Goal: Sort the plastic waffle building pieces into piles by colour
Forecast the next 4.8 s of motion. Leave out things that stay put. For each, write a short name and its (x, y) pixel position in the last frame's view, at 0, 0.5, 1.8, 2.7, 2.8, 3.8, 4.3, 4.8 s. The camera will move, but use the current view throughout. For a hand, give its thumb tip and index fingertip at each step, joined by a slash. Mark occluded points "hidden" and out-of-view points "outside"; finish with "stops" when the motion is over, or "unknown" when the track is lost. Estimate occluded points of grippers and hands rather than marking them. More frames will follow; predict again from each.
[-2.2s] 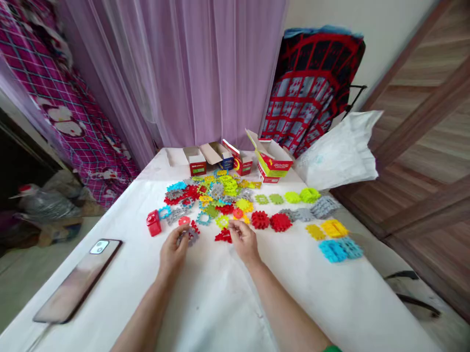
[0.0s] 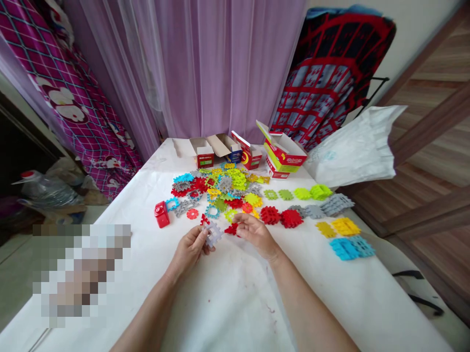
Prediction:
grey square waffle piece: (214, 235) (221, 251) (339, 192) (332, 191) (332, 192) (336, 201) stops
left hand: (211, 229)/(210, 238) (226, 248)/(220, 254) (223, 242)/(221, 244) (221, 242)/(219, 243) (223, 242)/(220, 243) (224, 241)/(221, 243) (215, 229)/(214, 233) (210, 223)/(210, 230)
right hand: (237, 231)/(234, 218) (228, 257)/(223, 242) (344, 199)/(337, 184) (341, 200)/(331, 186) (327, 207)/(320, 192) (308, 216)/(296, 201) (263, 208)/(257, 205) (233, 197)/(235, 188)

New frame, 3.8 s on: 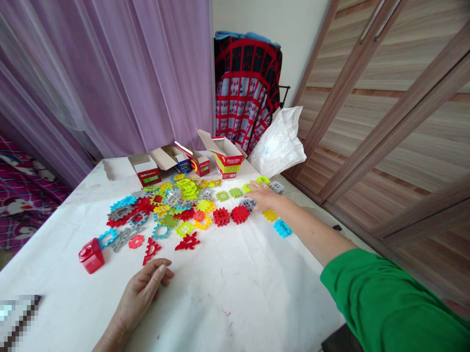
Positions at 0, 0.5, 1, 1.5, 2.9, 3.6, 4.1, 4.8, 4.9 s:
grey open-frame waffle piece: hidden hidden (187, 207) (179, 234) (167, 255) (222, 220) (249, 201) stops
left hand: (167, 265)/(171, 266) (154, 255)/(160, 259) (148, 251)/(156, 256) (148, 251)/(157, 256) (160, 256)/(161, 260) (165, 263)/(171, 263) (164, 259)/(168, 259) stops
right hand: (255, 210)/(245, 199) (212, 215)/(207, 213) (183, 211)/(186, 201) (184, 235)/(178, 233) (174, 245)/(170, 243) (225, 228)/(219, 212) (255, 208)/(245, 197) (255, 207)/(244, 196) (255, 203)/(246, 192)

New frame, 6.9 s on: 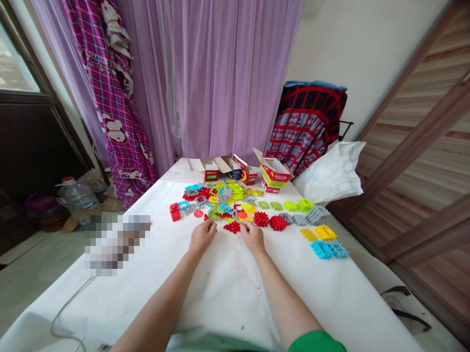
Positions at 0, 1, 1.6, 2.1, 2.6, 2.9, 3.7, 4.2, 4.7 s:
left hand: (215, 225)/(216, 229) (217, 227)/(218, 228) (223, 217)/(224, 210) (201, 209)/(200, 212) (202, 214)/(201, 211) (199, 213)/(202, 210) (203, 204)/(201, 203) (223, 220)/(224, 219) (232, 221)/(226, 220)

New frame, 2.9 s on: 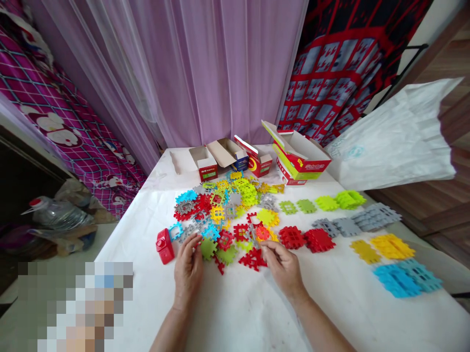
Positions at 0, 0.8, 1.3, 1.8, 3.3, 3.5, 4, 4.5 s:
grey open-frame waffle piece: (253, 236) (256, 240) (253, 239) (254, 257) (293, 258) (356, 227) (342, 217) hidden
small grey waffle piece: hidden hidden (234, 248) (247, 255) hidden hidden hidden hidden
left hand: (198, 248)/(202, 239) (202, 225)/(200, 221) (237, 256)/(237, 251) (250, 260)/(241, 252) (249, 269)/(249, 261) stops
right hand: (264, 249)/(260, 248) (264, 252)/(256, 249) (263, 258)/(257, 248) (267, 252)/(260, 246) (298, 270)/(294, 241) (349, 241)/(343, 217) (340, 233)/(327, 213) (339, 234)/(325, 213)

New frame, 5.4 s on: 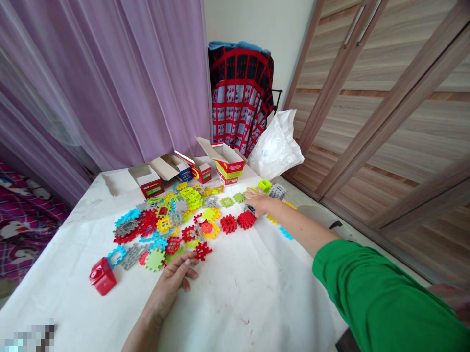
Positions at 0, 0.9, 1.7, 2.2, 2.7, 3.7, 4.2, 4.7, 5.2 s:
grey round gear piece: (181, 205) (181, 205) (177, 209) (174, 230) (171, 245) (255, 205) stops
left hand: (192, 259)/(195, 256) (143, 256)/(155, 249) (145, 250)/(149, 245) (150, 250)/(153, 243) (156, 251)/(160, 254) (159, 252)/(164, 247) (159, 253)/(165, 248) (141, 252)/(146, 247) (135, 252)/(139, 247)
right hand: (257, 217)/(247, 207) (248, 207)/(238, 203) (178, 230)/(176, 221) (171, 239)/(168, 219) (169, 260)/(169, 239) (254, 208)/(262, 203) (253, 210)/(260, 203) (240, 205)/(239, 202) (191, 215)/(187, 203)

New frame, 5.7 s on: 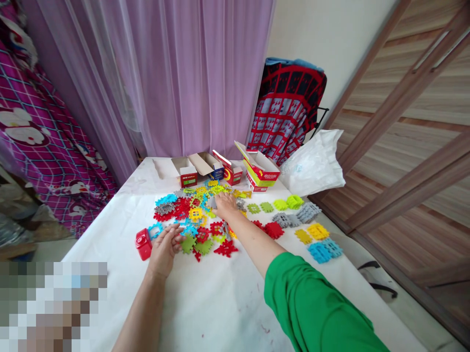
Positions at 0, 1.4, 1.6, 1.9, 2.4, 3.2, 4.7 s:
grey solid waffle piece: (212, 202) (301, 221) (300, 221) (298, 219) (296, 220) stops
left hand: (177, 229)/(178, 227) (182, 231)/(181, 227) (183, 231)/(181, 227) (183, 230)/(182, 227) (184, 231)/(182, 228) (171, 228)/(173, 227) (161, 228)/(173, 232)
right hand: (213, 210)/(215, 201) (296, 220)/(301, 218) (299, 221)/(300, 219) (301, 227)/(300, 221) unknown

